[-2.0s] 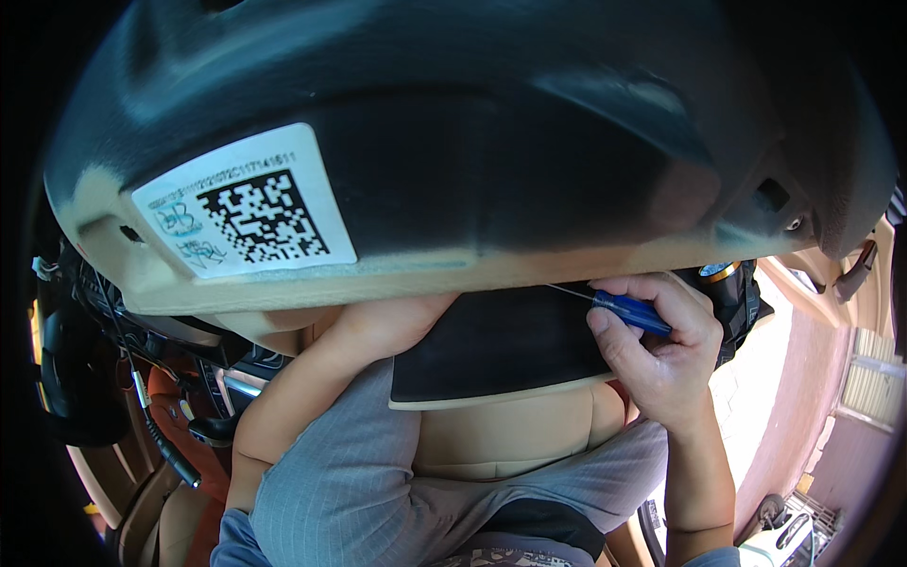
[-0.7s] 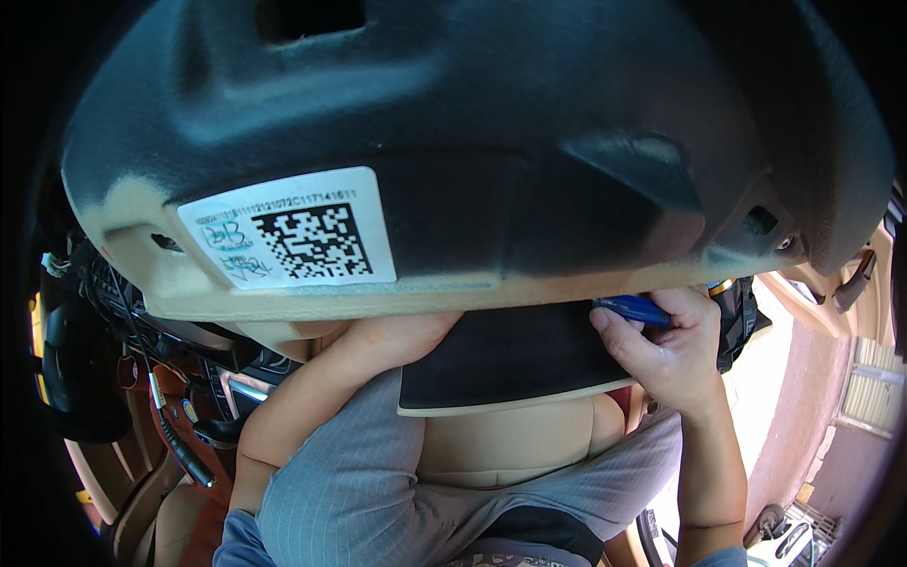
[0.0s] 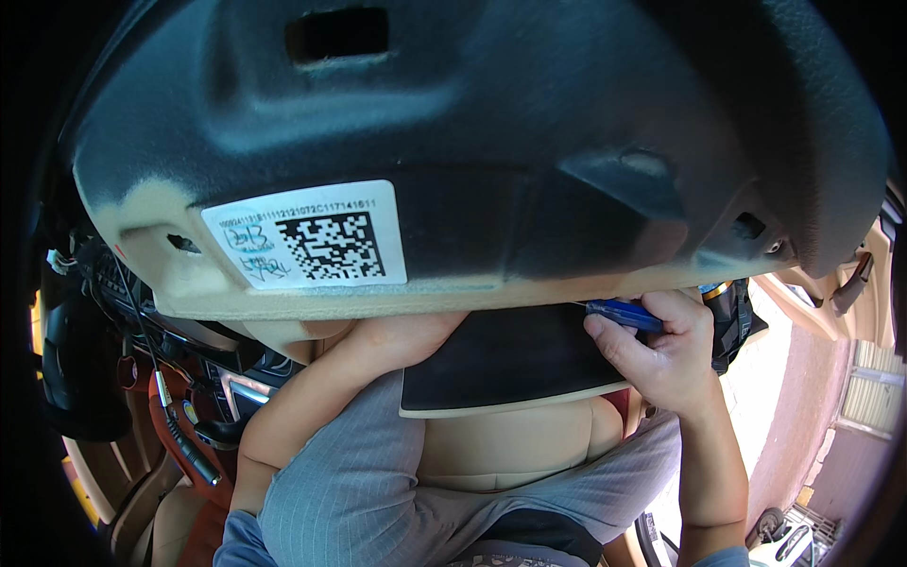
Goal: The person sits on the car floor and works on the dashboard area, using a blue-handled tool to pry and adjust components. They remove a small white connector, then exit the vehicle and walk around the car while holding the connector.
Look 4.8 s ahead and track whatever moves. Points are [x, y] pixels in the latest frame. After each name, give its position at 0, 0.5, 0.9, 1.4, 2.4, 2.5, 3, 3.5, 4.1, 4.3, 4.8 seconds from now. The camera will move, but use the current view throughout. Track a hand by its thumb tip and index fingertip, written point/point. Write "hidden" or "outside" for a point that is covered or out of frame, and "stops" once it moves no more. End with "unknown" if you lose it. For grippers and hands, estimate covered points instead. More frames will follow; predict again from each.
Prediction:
blue-handled pry tool: [616, 312] [621, 306] [621, 306] [602, 321] [606, 313] [602, 316] [601, 319] [605, 327] [622, 319] stops
left hand: [480, 287]/[482, 276] [474, 287]/[480, 276] [467, 286]/[473, 281] [471, 287]/[469, 273] [467, 284]/[470, 277] [467, 284]/[470, 276] [468, 281]/[469, 274] [470, 282]/[472, 281] [468, 294]/[468, 288] [469, 289]/[472, 280] [468, 295]/[465, 285]
right hand: [595, 326]/[599, 298] [594, 318]/[594, 290] [592, 317]/[586, 285] [590, 331]/[590, 300] [590, 320]/[581, 286] [591, 322]/[582, 291] [587, 326]/[584, 298] stops

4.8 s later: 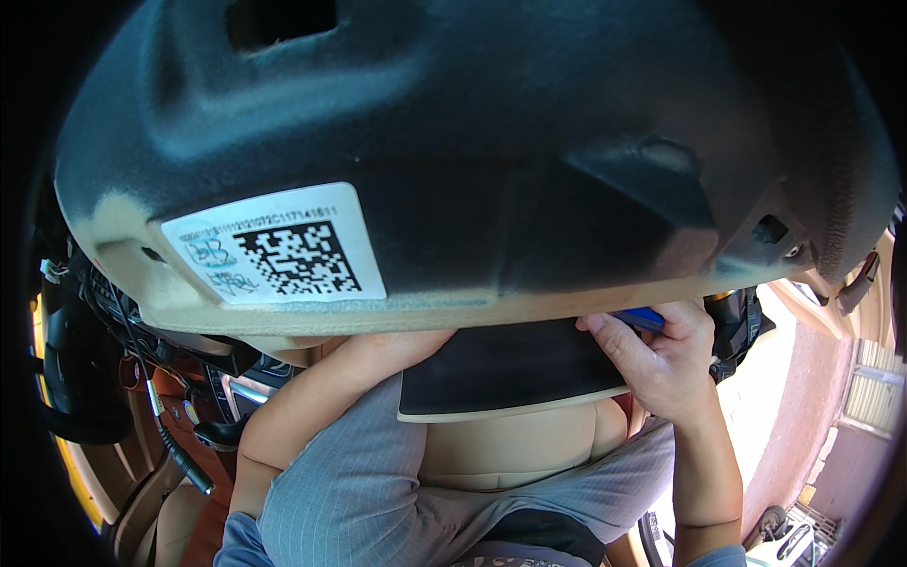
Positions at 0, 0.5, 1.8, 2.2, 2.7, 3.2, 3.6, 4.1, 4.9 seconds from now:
left hand: [471, 293]/[468, 282] [469, 289]/[470, 282] [518, 285]/[512, 255] [519, 283]/[517, 253] [524, 289]/[514, 247] [521, 293]/[512, 252] [518, 294]/[516, 253] [515, 290]/[514, 263] [497, 294]/[491, 280]
right hand: [596, 314]/[595, 299] [594, 317]/[594, 302] [549, 287]/[549, 285] [553, 279]/[554, 280] [548, 283]/[547, 282] [546, 284]/[545, 284] [543, 285]/[549, 287] [635, 245]/[612, 256] [627, 285]/[625, 248]

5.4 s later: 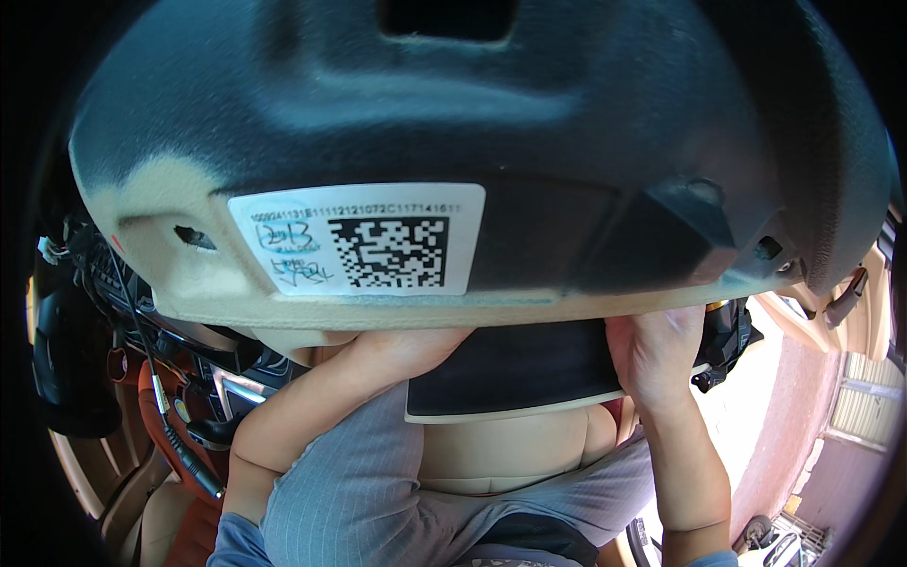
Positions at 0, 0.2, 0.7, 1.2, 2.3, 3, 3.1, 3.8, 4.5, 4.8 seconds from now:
blue-handled pry tool: hidden hidden hidden [622, 366] [618, 364] [650, 355] [650, 354] [652, 353] [642, 355] [642, 354]
left hand: [498, 298]/[492, 285] [495, 298]/[490, 286] [487, 293]/[489, 282] [505, 307]/[501, 278] [508, 311]/[515, 295] [517, 318]/[522, 300] [517, 318]/[522, 299] [499, 313]/[513, 295] [508, 314]/[523, 293] [520, 316]/[530, 292]
right hand: [624, 278]/[626, 262] [621, 276]/[624, 258] [660, 263]/[658, 249] [557, 290]/[567, 272] [547, 287]/[555, 263] [571, 275]/[562, 289] [570, 276]/[562, 289] [568, 271]/[558, 286] [558, 274]/[551, 284] [562, 277]/[553, 287]

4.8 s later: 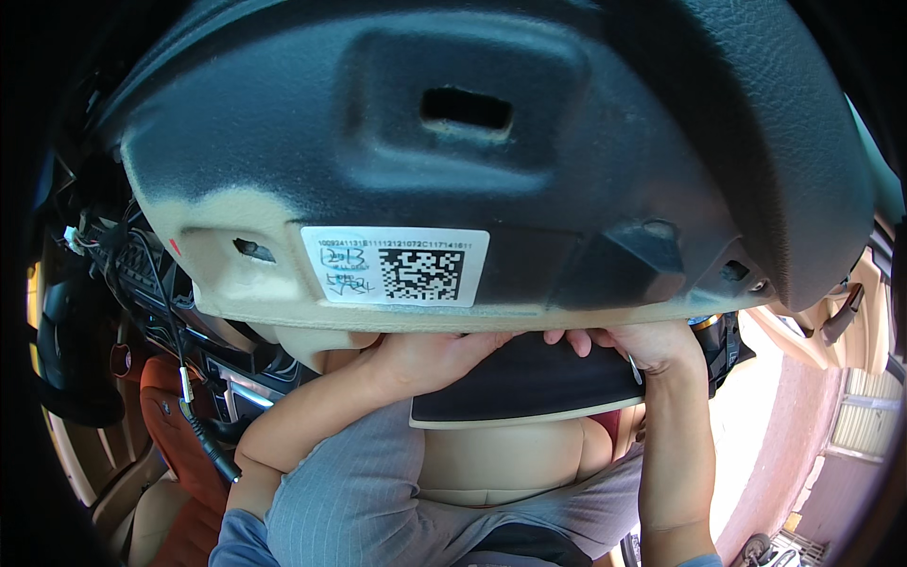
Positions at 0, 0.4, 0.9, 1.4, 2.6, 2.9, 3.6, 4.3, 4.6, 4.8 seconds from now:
left hand: [520, 331]/[530, 309] [534, 334]/[543, 307] [512, 328]/[517, 304] [505, 319]/[513, 299] [508, 328]/[512, 306] [508, 329]/[516, 314] [505, 332]/[516, 321] [498, 322]/[500, 314] [492, 318]/[492, 315] [491, 317]/[490, 317]
right hand: [559, 295]/[551, 304] [558, 303]/[553, 313] [558, 292]/[550, 307] [560, 291]/[553, 309] [552, 309]/[559, 318] [544, 305]/[554, 314] [538, 309]/[550, 315] [541, 307]/[547, 289] [539, 308]/[548, 280] [538, 310]/[547, 281]

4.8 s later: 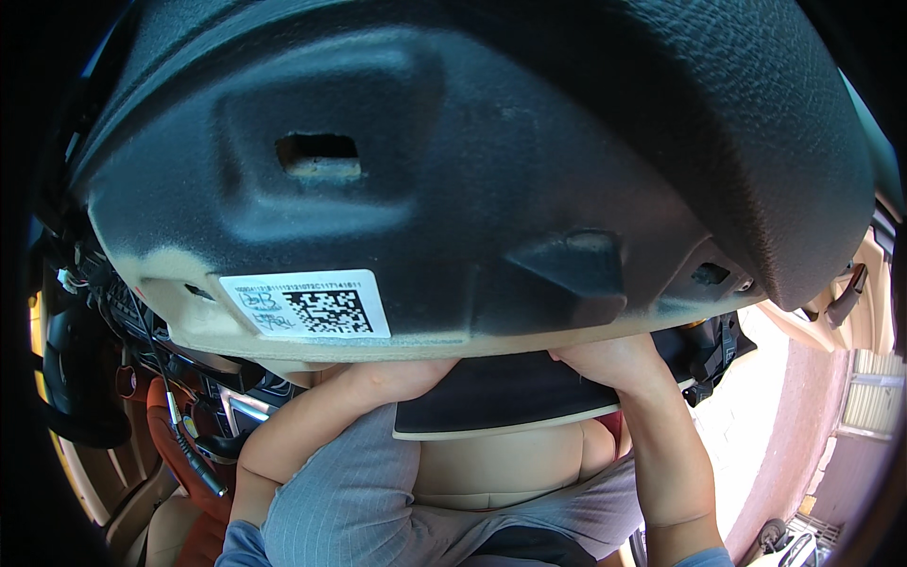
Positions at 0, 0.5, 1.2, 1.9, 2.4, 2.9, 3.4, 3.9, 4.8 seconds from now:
left hand: [472, 324]/[472, 324] [466, 330]/[472, 321] [485, 332]/[487, 317] [467, 321]/[479, 314] [466, 324]/[477, 307] [468, 327]/[479, 302] [473, 325]/[478, 311] [485, 334]/[488, 318] [491, 343]/[498, 318]
right hand: [515, 317]/[524, 285] [531, 313]/[532, 317] [535, 313]/[538, 325] [541, 306]/[549, 328] [545, 309]/[546, 322] [548, 310]/[547, 319] [545, 312]/[543, 322] [541, 312]/[538, 320] [523, 311]/[532, 313]

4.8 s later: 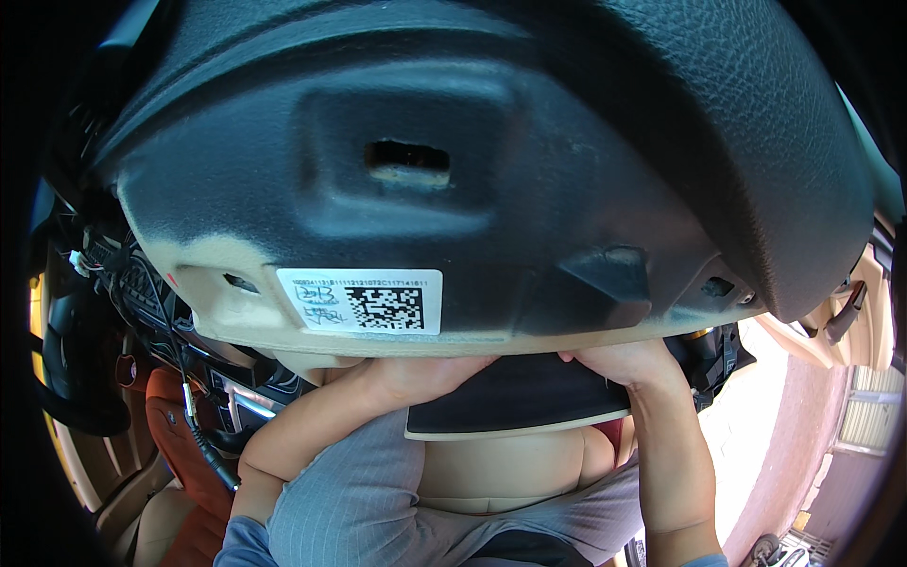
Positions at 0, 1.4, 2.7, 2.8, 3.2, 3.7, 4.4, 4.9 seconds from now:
left hand: [503, 349]/[511, 324] [490, 335]/[496, 318] outside/[504, 563] outside outside outside [416, 565]/[423, 554] outside
right hand: [537, 318]/[544, 321] [555, 312]/[559, 322] [568, 462]/[564, 450] [567, 461]/[562, 449] [565, 458]/[562, 445] [482, 545]/[481, 528] [457, 560]/[491, 520] [483, 565]/[493, 553]

